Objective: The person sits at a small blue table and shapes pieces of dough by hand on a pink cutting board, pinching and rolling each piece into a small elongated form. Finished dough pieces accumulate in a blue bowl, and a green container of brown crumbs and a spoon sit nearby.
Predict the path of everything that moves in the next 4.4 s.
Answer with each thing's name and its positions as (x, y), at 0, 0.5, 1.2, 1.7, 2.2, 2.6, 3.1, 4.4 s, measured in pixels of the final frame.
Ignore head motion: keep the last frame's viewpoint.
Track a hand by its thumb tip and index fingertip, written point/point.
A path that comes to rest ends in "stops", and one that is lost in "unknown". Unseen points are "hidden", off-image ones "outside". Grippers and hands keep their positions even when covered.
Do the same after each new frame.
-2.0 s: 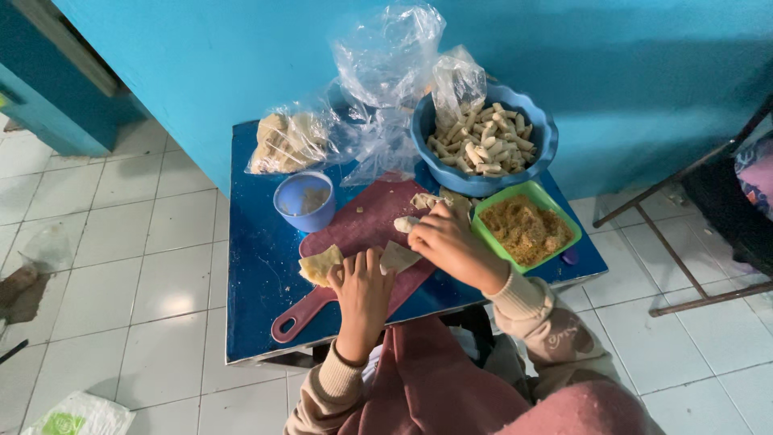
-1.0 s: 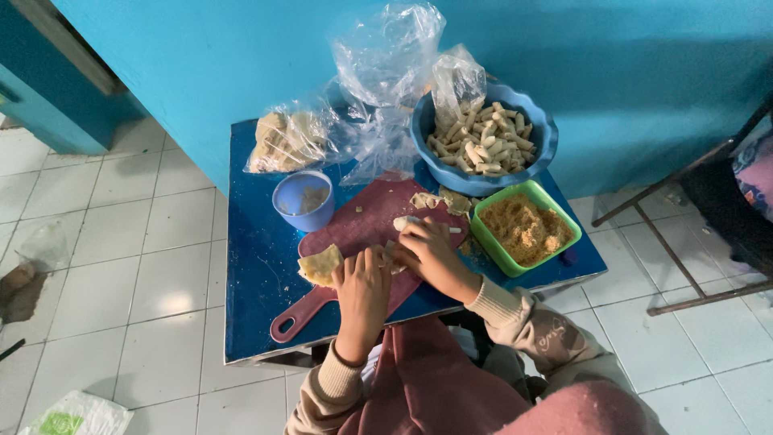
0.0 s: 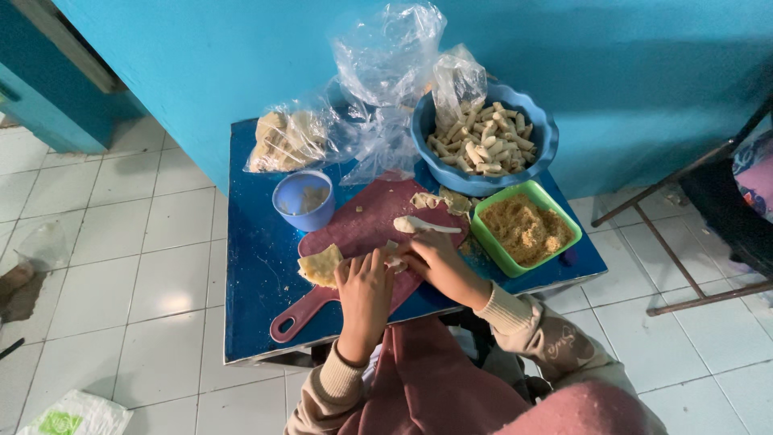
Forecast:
white plastic spoon: (420, 225) (420, 225) (420, 225) (420, 225) (420, 225) (420, 225) (420, 225) (404, 225)
thin dough wrapper piece: (393, 257) (393, 252) (391, 251) (389, 251) (390, 248) (381, 243) (393, 258) hidden
left hand: (391, 269)/(385, 250) (388, 266)/(385, 260) (388, 255)/(382, 245) (390, 260)/(383, 246) (381, 266)/(385, 243) (366, 260)/(365, 231) (327, 258)/(326, 246) (384, 260)/(379, 240)
right hand: (402, 260)/(399, 251) (401, 275)/(399, 258) (400, 255)/(401, 248) (406, 260)/(395, 243) (406, 258)/(396, 244) (395, 247)/(387, 229) (396, 257)/(401, 253) (430, 238)/(411, 221)

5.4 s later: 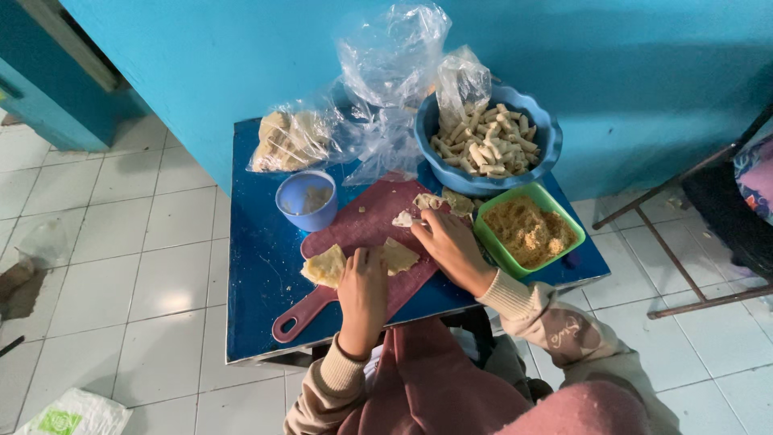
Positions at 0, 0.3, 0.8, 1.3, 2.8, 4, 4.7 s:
white plastic spoon: (411, 220) (415, 230) (424, 231) stops
right hand: (424, 236)/(418, 227) (429, 247)/(421, 236) (499, 215)/(508, 213) (497, 227)/(500, 227) (395, 262)/(395, 248) (397, 275)/(389, 258) (419, 257)/(421, 247)

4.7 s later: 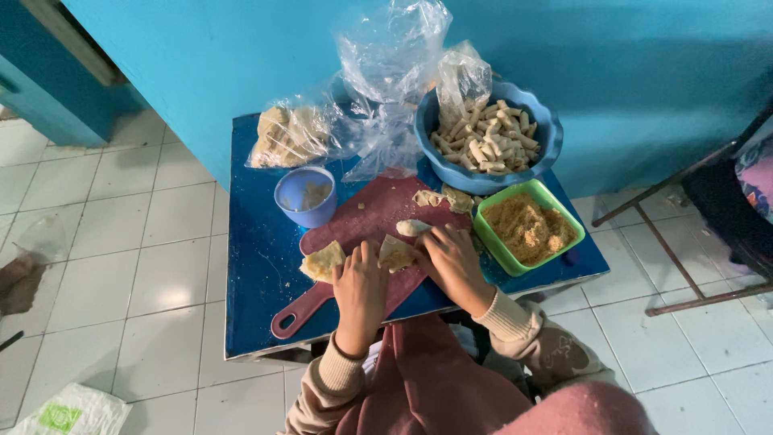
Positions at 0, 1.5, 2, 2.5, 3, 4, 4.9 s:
left hand: (384, 265)/(373, 250) (392, 270)/(390, 263) (389, 255)/(386, 252) (394, 265)/(389, 242) (385, 255)/(385, 245) (383, 266)/(385, 247) (362, 260)/(355, 231)
right hand: (419, 254)/(420, 244) (399, 265)/(396, 256) (400, 258)/(399, 250) (405, 265)/(396, 251) (404, 258)/(396, 241) (405, 263)/(396, 244) (395, 253)/(385, 237)

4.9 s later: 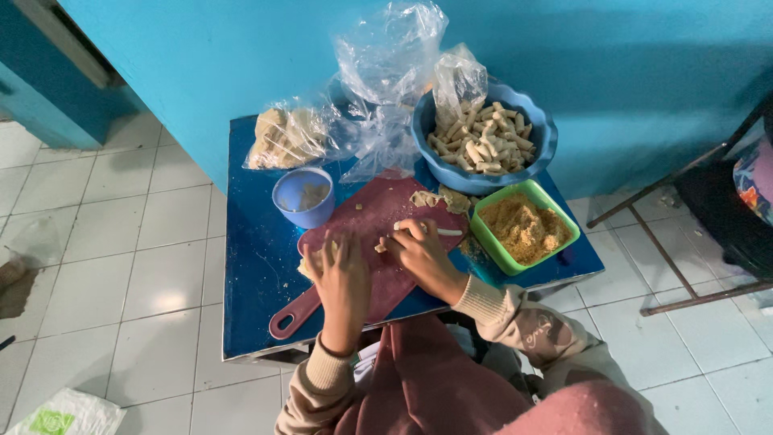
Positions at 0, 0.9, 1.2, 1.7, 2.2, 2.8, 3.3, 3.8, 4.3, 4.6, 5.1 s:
white plastic spoon: (422, 228) (422, 228) (422, 228) (422, 228) (422, 228) (422, 228) (422, 228) (422, 228) (415, 228) (408, 219) (399, 226)
thin dough wrapper piece: (382, 245) (389, 259) (394, 245) (399, 248) (402, 251) hidden hidden hidden hidden hidden hidden
thin dough wrapper piece: hidden hidden hidden hidden hidden hidden (334, 253) (284, 250) (376, 241) (391, 248) (393, 250)
left hand: (359, 262)/(352, 233) (333, 261)/(327, 240) (347, 273)/(331, 251) (338, 270)/(332, 263) (330, 266)/(328, 264) (325, 259)/(324, 257) (324, 258)/(323, 256) (275, 248)/(268, 247) (373, 238)/(361, 240) (372, 253)/(369, 243) (381, 259)/(379, 251)
right hand: (392, 254)/(382, 239) (396, 263)/(388, 253) (407, 249)/(389, 234) (415, 242)/(393, 245) (411, 255)/(397, 252) (404, 233)/(407, 229) (354, 269)/(354, 260) (351, 264)/(359, 256) (430, 227)/(421, 214) (436, 228)/(416, 213) (406, 240)/(391, 233)

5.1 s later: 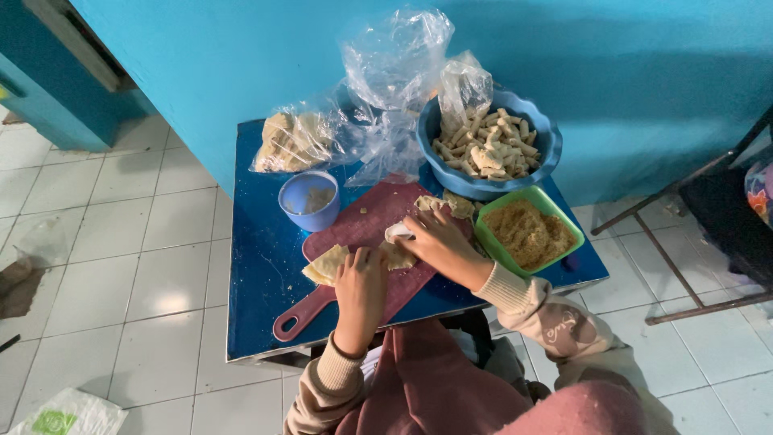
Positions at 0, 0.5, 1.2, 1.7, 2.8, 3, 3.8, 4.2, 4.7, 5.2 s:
white plastic spoon: (402, 231) (402, 229) (424, 226) stops
left hand: (384, 263)/(382, 255) (381, 263)/(381, 256) (376, 259)/(365, 252) (379, 262)/(371, 251) (388, 262)/(376, 250) (387, 260)/(375, 249) (387, 261)/(379, 250) stops
right hand: (409, 245)/(395, 237) (408, 244)/(395, 235) (444, 238)/(449, 233) (501, 230)/(502, 231) (394, 256)/(394, 252) (391, 260)/(393, 250) (420, 257)/(422, 248) (407, 253)/(411, 242) (403, 265)/(394, 250) (396, 272)/(396, 258)

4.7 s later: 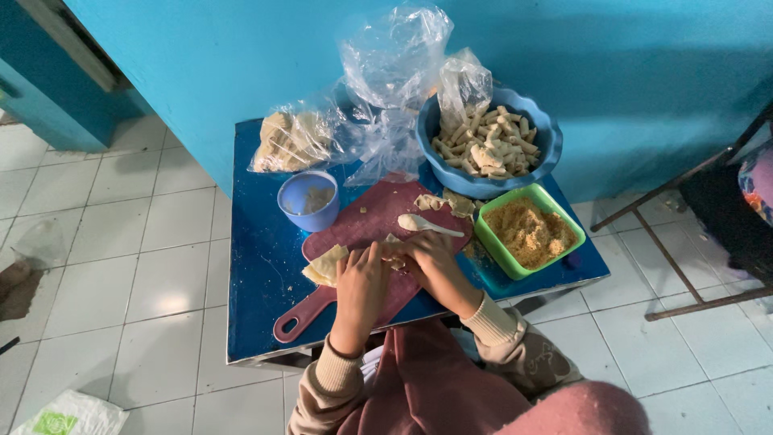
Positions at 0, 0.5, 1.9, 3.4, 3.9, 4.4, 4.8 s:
thin dough wrapper piece: (394, 251) (390, 247) (388, 246) (383, 243) (382, 241) (388, 237) (393, 235)
left hand: (387, 262)/(382, 250) (380, 261)/(381, 253) (384, 260)/(382, 243) (351, 258)/(351, 226) (335, 262)/(336, 243) (337, 263)/(330, 243) (326, 253)/(321, 247)
right hand: (403, 264)/(393, 248) (395, 271)/(396, 257) (401, 261)/(393, 245) (396, 248)/(383, 228) (394, 248)/(383, 239) (395, 243)/(387, 233) (411, 230)/(392, 227)

